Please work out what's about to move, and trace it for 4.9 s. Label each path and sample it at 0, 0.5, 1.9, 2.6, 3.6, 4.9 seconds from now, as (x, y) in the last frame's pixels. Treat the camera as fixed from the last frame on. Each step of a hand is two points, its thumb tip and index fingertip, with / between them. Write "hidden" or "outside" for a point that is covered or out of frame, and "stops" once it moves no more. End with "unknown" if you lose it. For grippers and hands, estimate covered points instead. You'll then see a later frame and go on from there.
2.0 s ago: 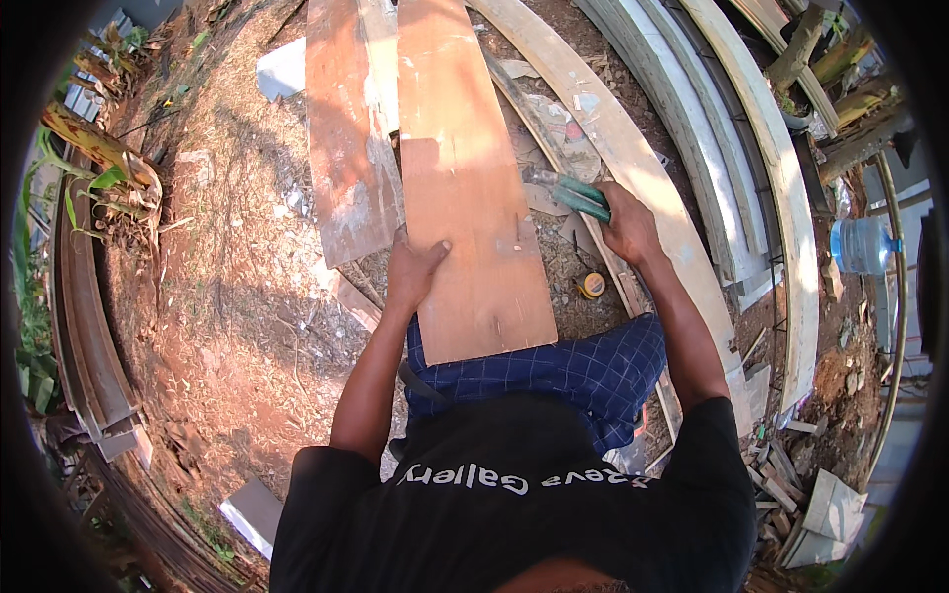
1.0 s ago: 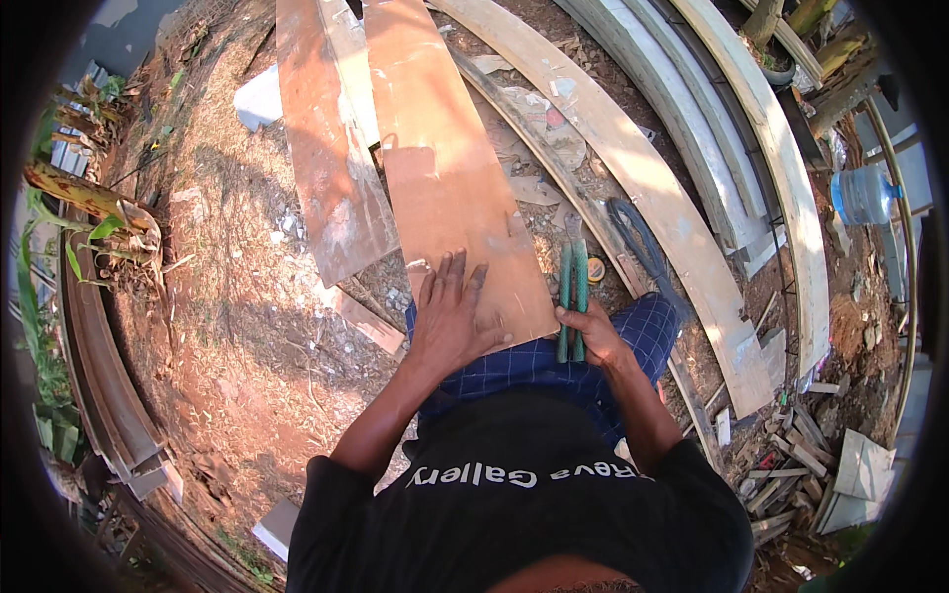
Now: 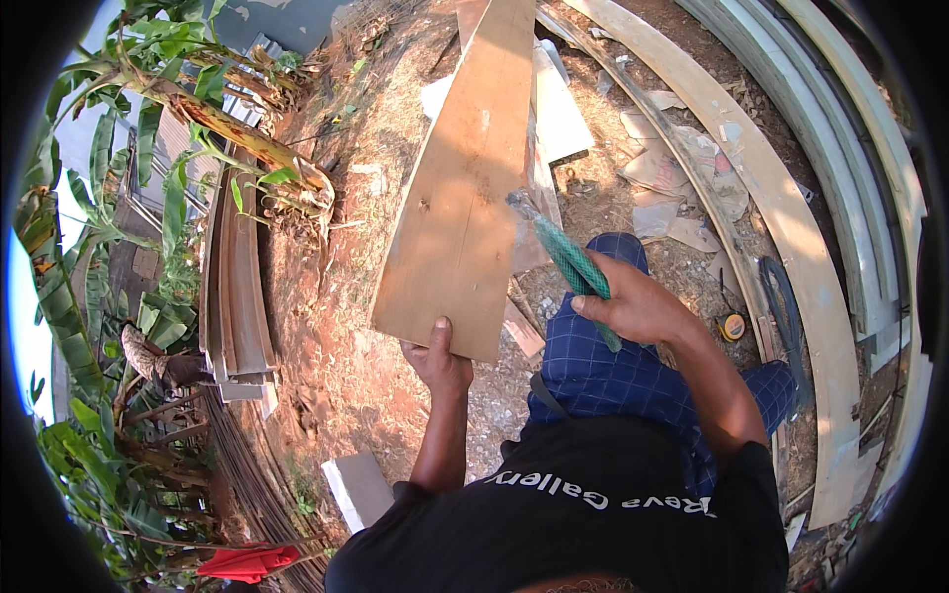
light tan plywood board: (467, 178) (512, 178) outside outside (591, 10) (571, 25)
green-handled pincers: (569, 261) (580, 248) (532, 89) (501, 125) (625, 139) (601, 98)
left hand: (441, 319)/(419, 295) (508, 340)/(478, 314) outside (478, 4)/outside (548, 142)/(513, 80) (488, 150)/(498, 89)
right hand: (576, 304)/(570, 266) (583, 291)/(586, 261) (546, 128)/(525, 67) (452, 150)/(443, 137) (617, 146)/(608, 119) (629, 102)/(614, 83)

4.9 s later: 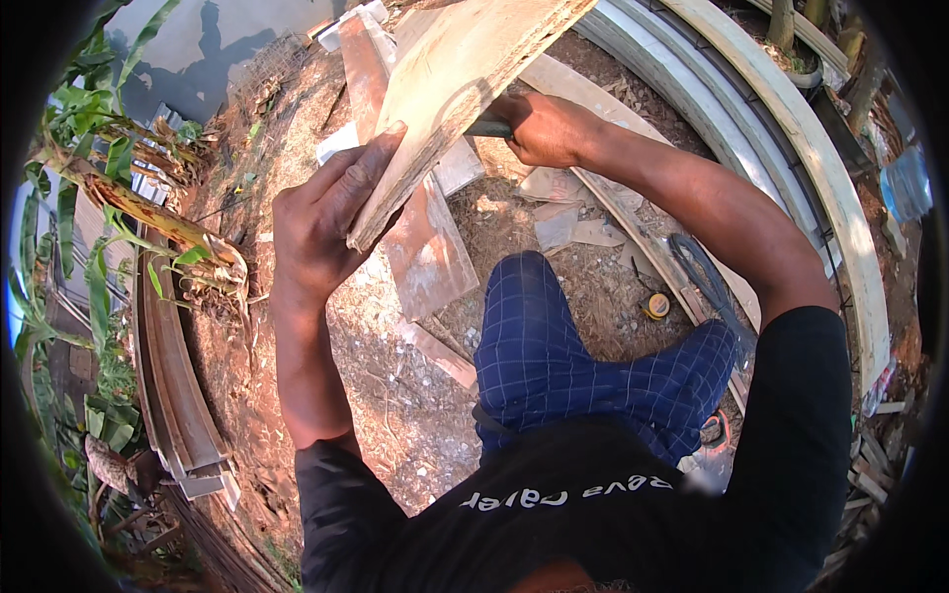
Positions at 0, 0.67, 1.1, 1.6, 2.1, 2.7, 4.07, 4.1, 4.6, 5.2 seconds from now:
light tan plywood board: (452, 67) (492, 146) (514, 100) (526, 83) (497, 89) (512, 94) (492, 123) (493, 118) (534, 124) (543, 130)
green-handled pincers: (486, 129) (686, 279) (612, 321) stops
left hand: (389, 197)/(392, 138) (512, 270)/(531, 252) (465, 218)/(460, 197) (498, 174)/(492, 148) (390, 212)/(413, 176) (346, 207)/(391, 170) (549, 179)/(569, 167) (550, 175)/(570, 165) (548, 210)/(510, 193) (431, 299)/(437, 296)
right hand: (515, 126)/(499, 111) (692, 270)/(675, 273) (637, 294)/(642, 289) (679, 151)/(626, 122) (604, 172)/(559, 131) (563, 174)/(512, 120) (578, 233)/(571, 175) (584, 224)/(584, 164) (591, 241)/(623, 171) (694, 267)/(697, 247)

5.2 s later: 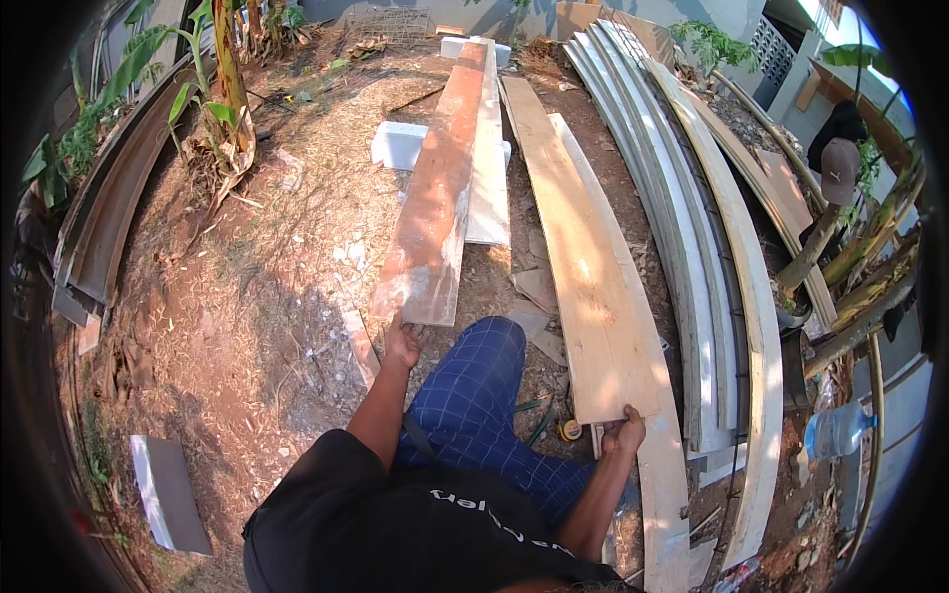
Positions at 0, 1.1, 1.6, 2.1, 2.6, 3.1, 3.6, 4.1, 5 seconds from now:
light tan plywood board: (581, 245) (570, 275) (577, 284) (591, 280) (614, 334) (606, 326) (565, 286) stops
reddish plywood board with cement stains: (442, 178) (442, 178) (442, 178) (442, 178) (442, 178) (442, 178) (442, 178) (442, 178) (461, 191)
left hand: (397, 312)/(398, 313) (413, 304)/(423, 311) (433, 303)/(430, 306) (536, 296)/(531, 305) (575, 300)/(587, 313) (588, 291)/(597, 299) (529, 255)/(517, 239) (523, 332)/(515, 307) (418, 306)/(411, 303)
right hand: (627, 407)/(635, 395) (622, 406)/(628, 397) (625, 396)/(627, 391) (662, 392)/(655, 382) (673, 574)/(657, 562) (628, 568)/(616, 557) (560, 432)/(564, 424) (627, 519)/(625, 517) (546, 440)/(566, 436)

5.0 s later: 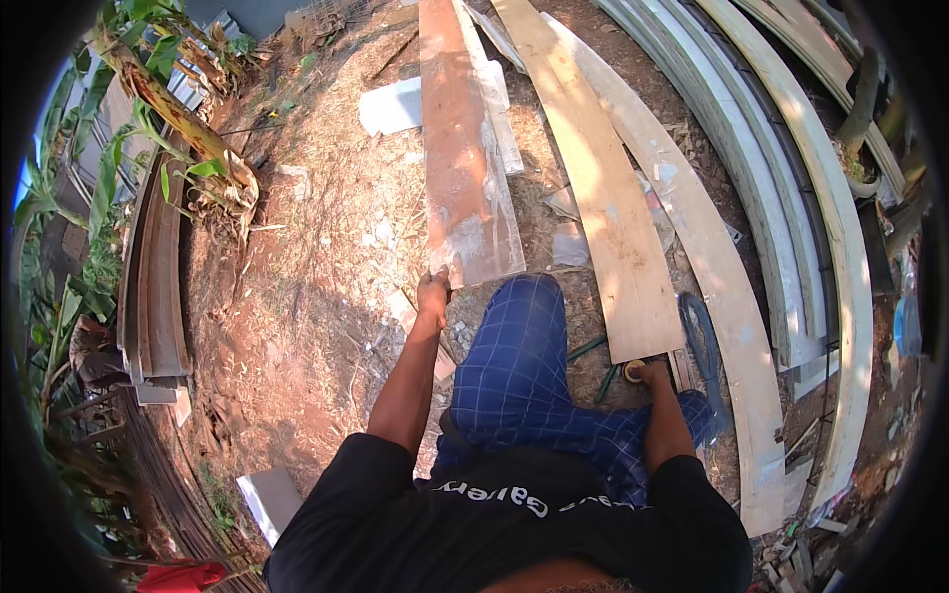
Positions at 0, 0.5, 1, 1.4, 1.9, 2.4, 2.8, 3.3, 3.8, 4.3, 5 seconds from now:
reddish plywood board with cement stains: (457, 133) (484, 143) (477, 164) (460, 164) (438, 142) (438, 142) (438, 142) (450, 149) (436, 194) (454, 215) (456, 210)
green-handled pincers: (599, 363) (599, 363) (599, 362) (597, 348) (633, 384) (635, 376) (678, 301) (660, 320) (647, 264) (567, 177) (565, 226)
small round yellow and black roll: (635, 371) (618, 388) (657, 399) (657, 399) (657, 399) (657, 399) (657, 399) (657, 399) (657, 399) hidden hidden
left hand: (449, 270)/(444, 268) (475, 272)/(468, 271) (466, 281)/(467, 280) (452, 305)/(458, 301) (517, 292)/(513, 271) (602, 318)/(594, 288) (660, 362)/(657, 313) (488, 273)/(500, 280) (471, 357)/(491, 350) (486, 401)/(504, 395) (468, 413)/(492, 403)
right hand: (627, 371)/(648, 360) (616, 394)/(626, 385) (610, 393)/(617, 390) (604, 380)/(620, 375) (641, 405)/(654, 409) (660, 411)/(663, 392) (662, 361)/(669, 328) (659, 350)/(653, 328) (623, 317)/(636, 274) (580, 231)/(587, 178) (563, 268)/(567, 232)

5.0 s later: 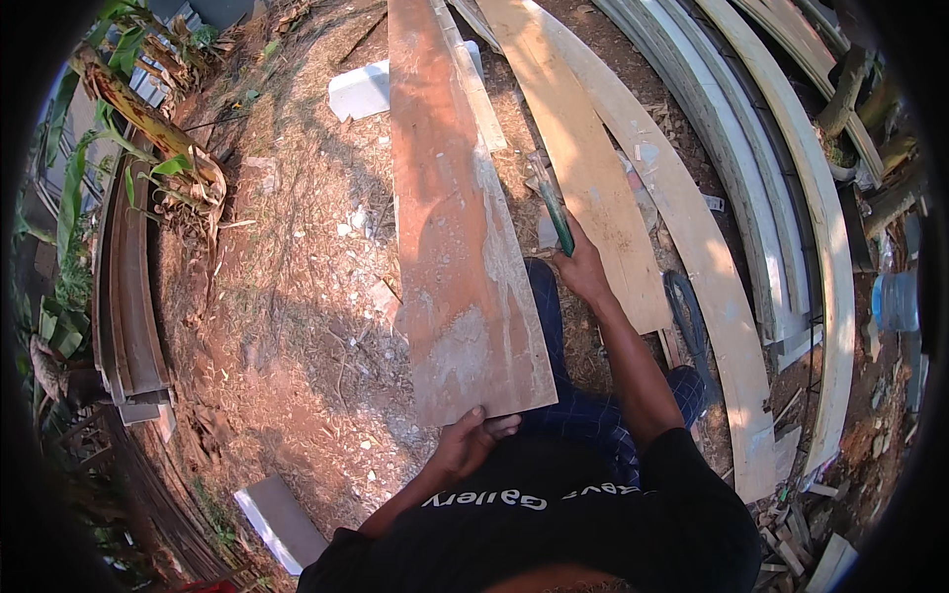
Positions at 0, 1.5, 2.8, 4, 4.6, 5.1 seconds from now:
reddish plywood board with cement stains: (452, 200) (516, 189) (605, 267) (670, 328) (664, 437) (683, 402)
green-handled pincers: (555, 211) (637, 211) (760, 356) (741, 391) (746, 469) outside
left hand: (473, 411)/(494, 397) (565, 410)/(572, 388) (693, 408)/(704, 384) (661, 424)/(672, 420) (600, 322)/(625, 333) (643, 407)/(645, 396)
right hand: (555, 254)/(557, 216) (620, 256)/(612, 220) (750, 405)/(759, 386) (732, 425)/(737, 419) (722, 492)/(731, 489) outside

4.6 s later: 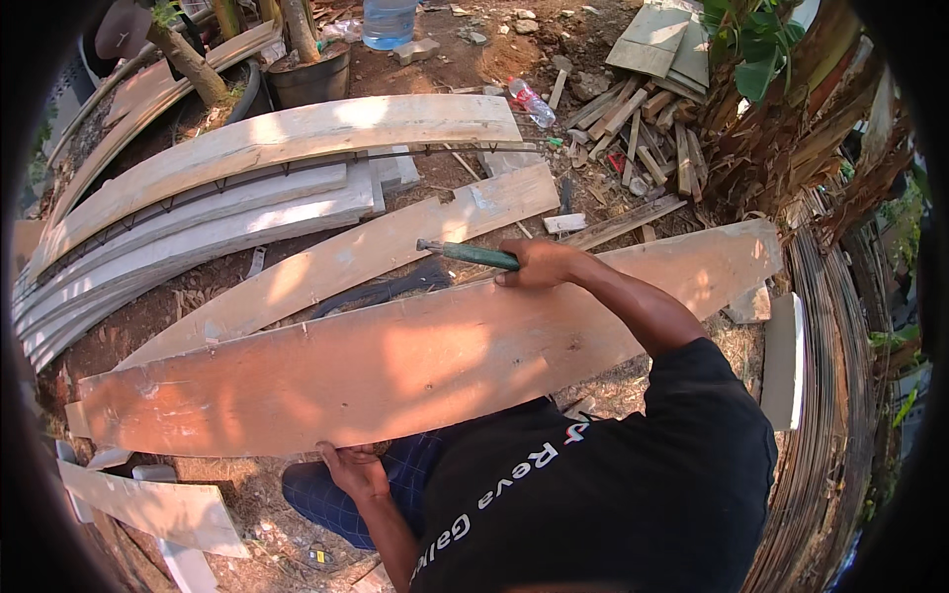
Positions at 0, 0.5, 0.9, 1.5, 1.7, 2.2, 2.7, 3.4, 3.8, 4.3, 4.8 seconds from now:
reddish plywood board with cement stains: (445, 356) (406, 358) (389, 353) (405, 364) (400, 369) (392, 377) (389, 376) (383, 388) (380, 385) (379, 374) (394, 339)
green-handled pincers: (474, 255) (648, 214) (368, 260) (396, 291) (364, 249) (214, 293) (219, 316) (187, 293) (235, 326) (285, 310) (221, 274)
left hand: (322, 454)/(333, 424) (414, 384)/(408, 375) (497, 389)/(506, 379) (279, 404)/(274, 395) (325, 413)/(317, 401) (330, 422)/(322, 405) (335, 421)/(326, 405) (338, 428)/(325, 415) (331, 423)/(319, 409) (314, 393)/(280, 394) (249, 402)/(243, 381)
right hand: (499, 285)/(502, 264) (669, 241)/(674, 227) (396, 286)/(395, 279) (431, 309)/(430, 294) (393, 272)/(383, 246) (239, 300)/(228, 283) (247, 301)/(235, 293) (218, 308)/(204, 291) (270, 321)/(252, 308) (316, 329)/(313, 310) (261, 300)/(259, 258)

